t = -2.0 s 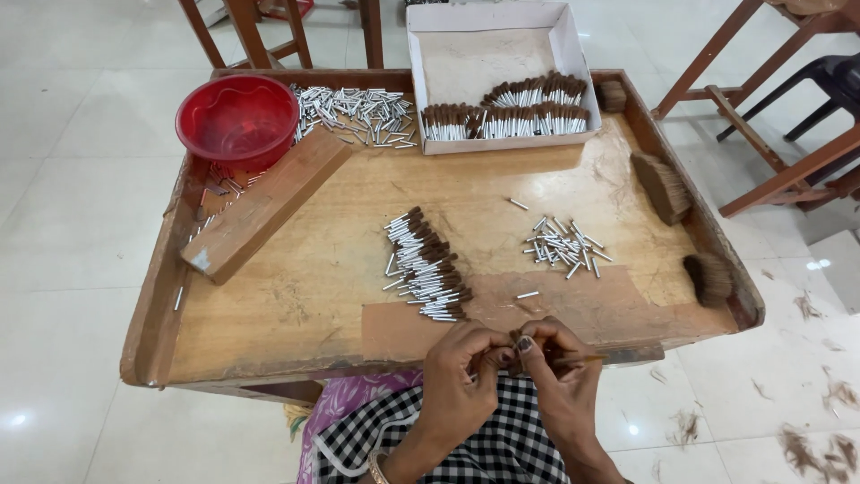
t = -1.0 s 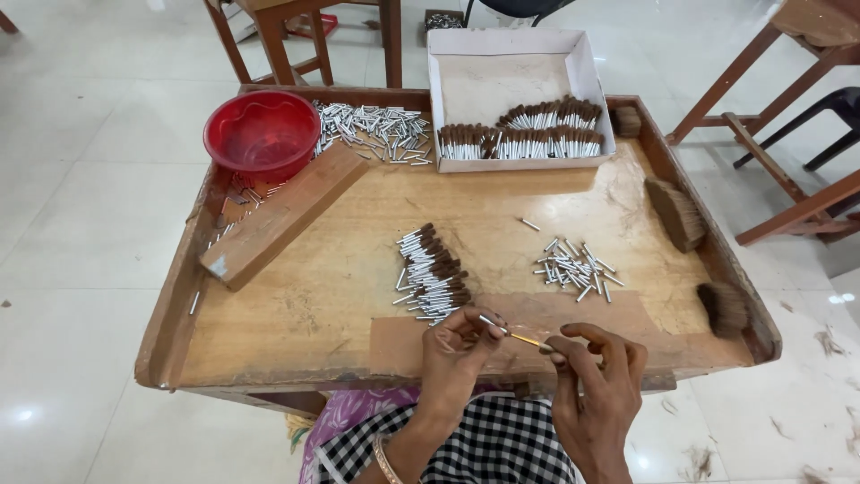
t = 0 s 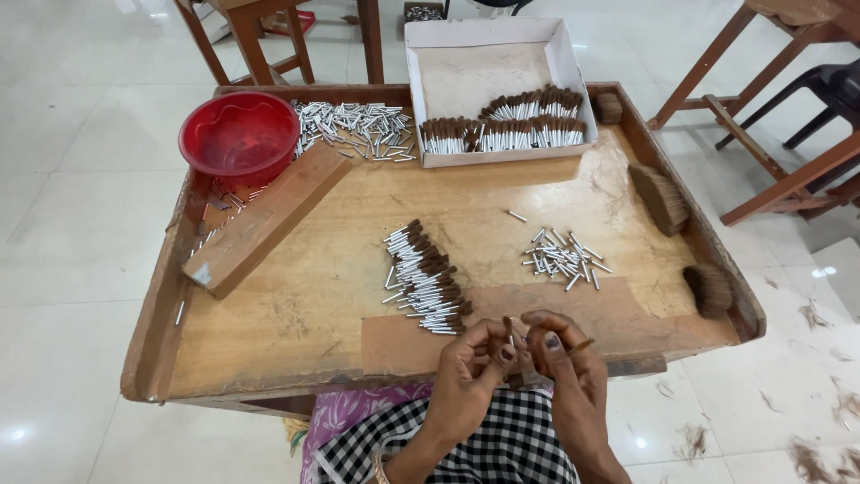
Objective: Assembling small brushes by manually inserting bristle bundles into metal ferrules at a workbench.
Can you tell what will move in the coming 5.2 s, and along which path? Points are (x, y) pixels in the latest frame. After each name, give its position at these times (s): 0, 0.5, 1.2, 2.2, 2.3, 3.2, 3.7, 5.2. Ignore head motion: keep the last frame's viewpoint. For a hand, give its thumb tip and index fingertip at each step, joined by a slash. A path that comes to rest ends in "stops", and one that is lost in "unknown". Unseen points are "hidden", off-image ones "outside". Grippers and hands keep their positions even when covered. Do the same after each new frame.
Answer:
thin yellow stick tool: (579, 347) (579, 285) (539, 318) (526, 331) (573, 333) (524, 352) (552, 299) (543, 315)
metal ferrule with bristles: (511, 336) (457, 331) hidden hidden hidden hidden hidden hidden
metal ferrule with bristles: hidden hidden (498, 306) (493, 319) (502, 322) (483, 329) hidden hidden
metal ferrule with bristles: hidden hidden hidden hidden hidden hidden (512, 306) (476, 305)
left hand: (515, 353)/(519, 343) (447, 317)/(456, 301) (505, 313)/(509, 307) (498, 319)/(498, 315) (502, 327)/(505, 319) (483, 337)/(493, 328) (529, 315)/(518, 288) (483, 316)/(491, 310)
right hand: (542, 339)/(527, 331) (574, 302)/(575, 290) (558, 328)/(556, 313) (548, 339)/(538, 332) (555, 336)/(553, 328) (534, 346)/(529, 345) (551, 307)/(547, 291) (554, 330)/(545, 327)

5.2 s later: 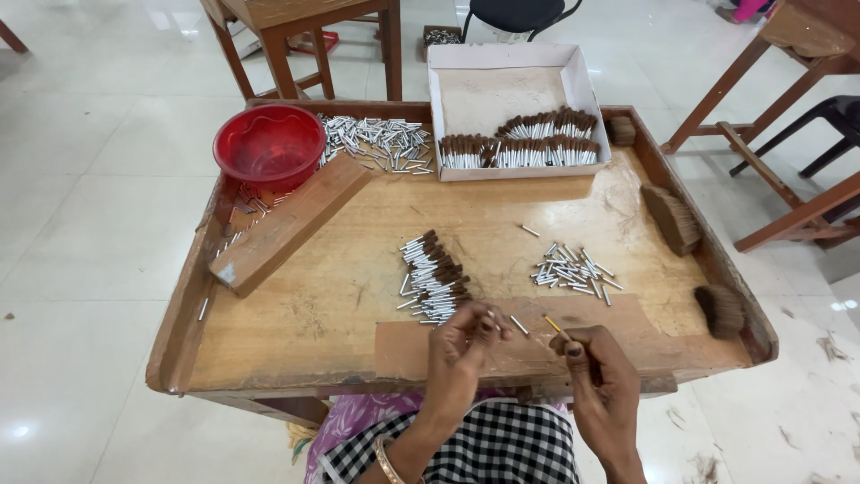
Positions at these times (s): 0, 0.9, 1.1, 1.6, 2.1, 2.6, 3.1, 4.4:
thin yellow stick tool: (556, 328) (568, 362) (560, 378) (595, 358) (523, 314) (503, 322) (530, 348) (551, 361)
metal ferrule with bristles: (490, 316) (517, 341) (519, 353) (532, 351) (464, 338) hidden hidden hidden
metal ferrule with bristles: (519, 324) (519, 324) (519, 324) (519, 324) (520, 323) (498, 340) (482, 335) (519, 350)
left hand: (497, 327)/(505, 321) (525, 354)/(529, 353) (531, 369)/(535, 367) (520, 363)/(530, 363) (454, 320)/(459, 297) (482, 335)/(476, 318) (492, 339)/(489, 334) (525, 364)/(529, 356)
right hand: (567, 344)/(558, 340) (553, 355)/(540, 328) (526, 366)/(529, 366) (539, 356)/(534, 348) (531, 333)/(535, 317) (526, 350)/(518, 336) (556, 360)/(546, 349) (534, 363)/(531, 350)

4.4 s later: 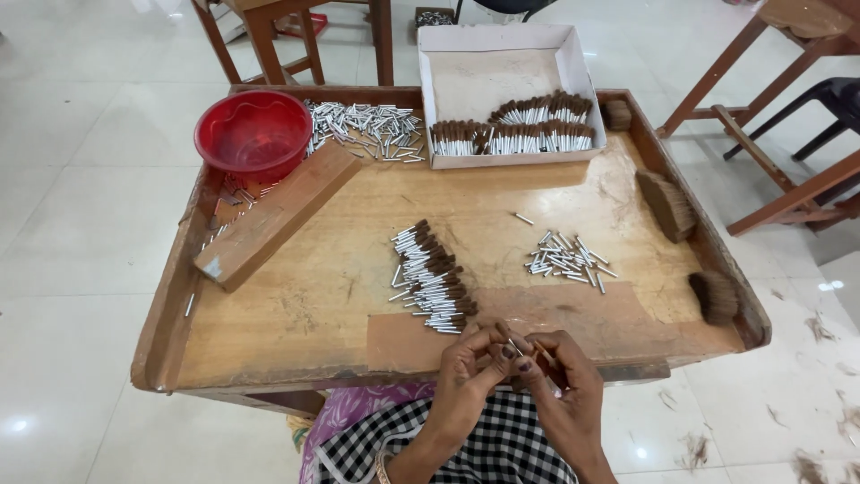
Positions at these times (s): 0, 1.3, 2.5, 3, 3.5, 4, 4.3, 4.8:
thin yellow stick tool: (544, 354) (533, 326) hidden (518, 295) (520, 328) (520, 336) (563, 337) (586, 343)
metal ferrule with bristles: hidden (492, 312) (513, 330) hidden hidden hidden hidden hidden
metal ferrule with bristles: hidden (525, 285) (525, 285) (499, 313) (483, 317) (491, 327) (501, 323) (511, 331)
left hand: (518, 357)/(522, 349) (502, 316)/(499, 312) (513, 346)/(514, 339) (502, 326)/(491, 308) (490, 320)/(487, 315) (494, 327)/(496, 323) (501, 332)/(505, 321) (517, 349)/(516, 340)
right hand: (528, 356)/(525, 343) (562, 338)/(554, 326) (523, 357)/(517, 350) (521, 315)/(515, 306) (553, 345)/(541, 328) (547, 346)/(536, 331) (534, 340)/(534, 322) (544, 334)/(530, 324)

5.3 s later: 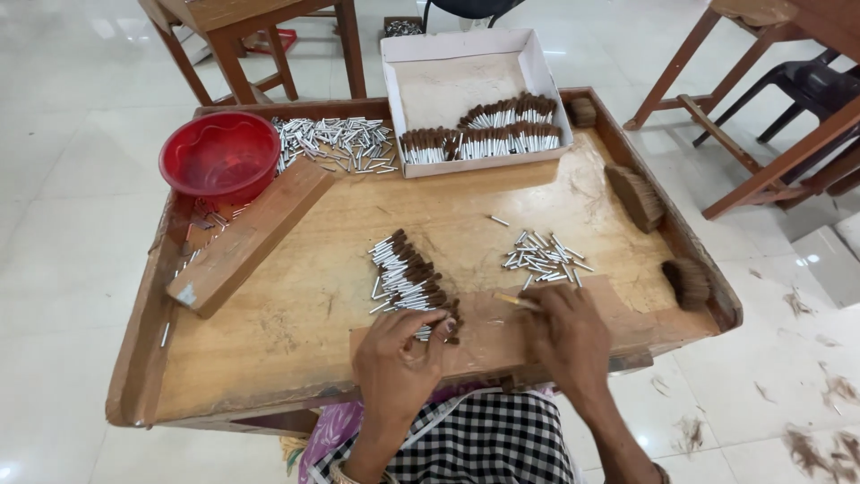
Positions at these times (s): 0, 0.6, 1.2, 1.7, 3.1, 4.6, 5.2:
thin yellow stick tool: (516, 302) (520, 335) (502, 333) (557, 352) (513, 300) hidden (552, 341)
metal ferrule with bristles: (527, 282) (490, 333) (472, 327) (503, 345) hidden hidden hidden
left hand: (447, 325)/(440, 313) (485, 325)/(485, 323) (475, 332)/(480, 323) (492, 355)/(502, 346) (511, 326)/(500, 312) (507, 335)/(505, 330) (503, 347)/(505, 336)
right hand: (535, 316)/(523, 297) (517, 333)/(510, 313) (528, 340)/(519, 328) (513, 340)/(510, 336) (520, 321)/(512, 310) (534, 321)/(514, 307) (513, 337)/(509, 320)

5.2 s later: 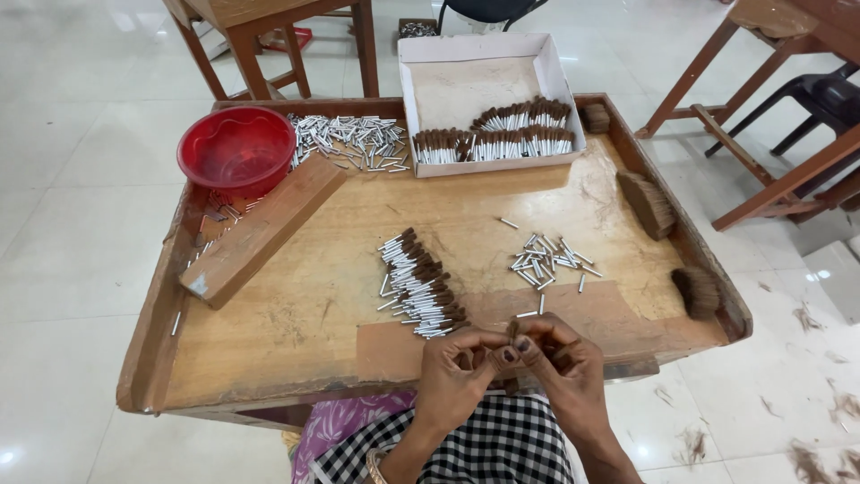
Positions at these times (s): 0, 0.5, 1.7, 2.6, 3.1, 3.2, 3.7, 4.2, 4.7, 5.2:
thin yellow stick tool: (562, 350) (532, 309) (522, 342) (519, 332) (518, 327) (528, 280) (510, 332) (521, 338) (515, 335) (574, 359)
metal ferrule with bristles: (512, 337) (449, 342) hidden hidden hidden hidden hidden hidden hidden hidden
metal ferrule with bristles: (527, 315) (525, 319) (483, 327) (520, 352) (462, 322) (445, 325) hidden hidden hidden hidden
metal ferrule with bristles: (542, 305) (542, 305) (542, 305) (542, 305) (542, 305) (536, 308) (507, 319) (480, 330) (483, 323) (512, 344)
left hand: (512, 353)/(514, 342) (434, 320)/(439, 305) (499, 333)/(495, 328) (514, 370)/(521, 354) (468, 337)/(467, 323) (441, 324)/(443, 312) (497, 332)/(496, 322) (496, 338)/(493, 330) (486, 331)/(492, 325) (507, 358)/(517, 342)
right hand: (522, 343)/(518, 327) (551, 326)/(545, 303) (546, 353)/(535, 337) (535, 356)/(526, 352) (529, 330)/(526, 320) (538, 297)/(539, 281) (530, 336)/(522, 320) (552, 353)/(541, 338) (532, 345)/(528, 332) (530, 339)/(520, 331)

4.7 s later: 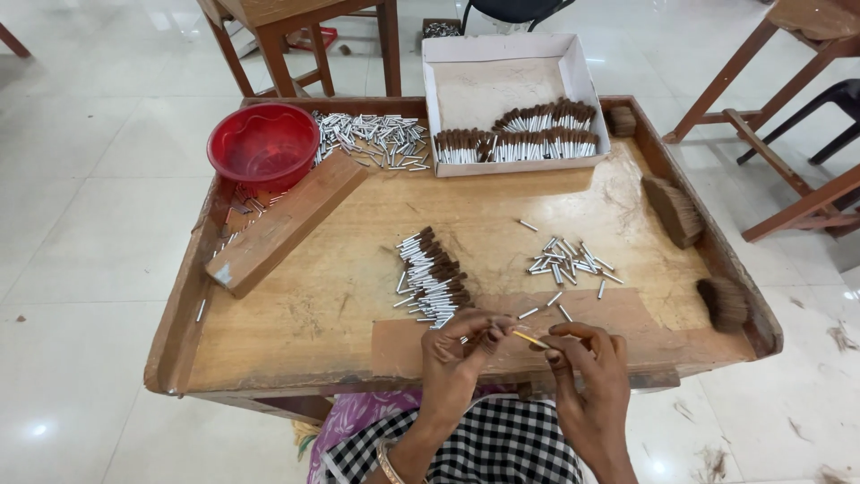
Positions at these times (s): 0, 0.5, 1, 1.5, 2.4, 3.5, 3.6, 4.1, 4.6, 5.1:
thin yellow stick tool: (532, 340) (592, 367) (543, 322) (558, 338) hidden (541, 307) (530, 333) (534, 341) (585, 360) (566, 355)
metal ferrule with bristles: (500, 327) (528, 349) hidden hidden hidden hidden hidden hidden hidden hidden
metal ferrule with bristles: (528, 313) (528, 313) (528, 313) (524, 330) (526, 350) hidden hidden hidden hidden hidden
metal ferrule with bristles: (564, 312) (564, 312) (564, 312) (564, 312) (564, 312) (540, 323) (534, 324) (500, 325) (536, 343) (522, 337)
left hand: (503, 335)/(509, 330) (523, 363)/(534, 347) (450, 319)/(460, 305) (506, 336)/(514, 334) (521, 360)/(529, 351) (507, 331)/(509, 316) (515, 338)/(522, 325) (508, 329)/(504, 325) (518, 357)/(529, 341) (527, 353)/(531, 350)
right hand: (549, 351)/(545, 338) (547, 345)/(537, 336) (546, 331)/(539, 316) (538, 345)/(535, 324) (541, 350)/(538, 336) (568, 329)/(564, 314) (560, 337)/(551, 323) (564, 357)/(556, 342) (544, 348)/(542, 333) (548, 352)/(538, 334)

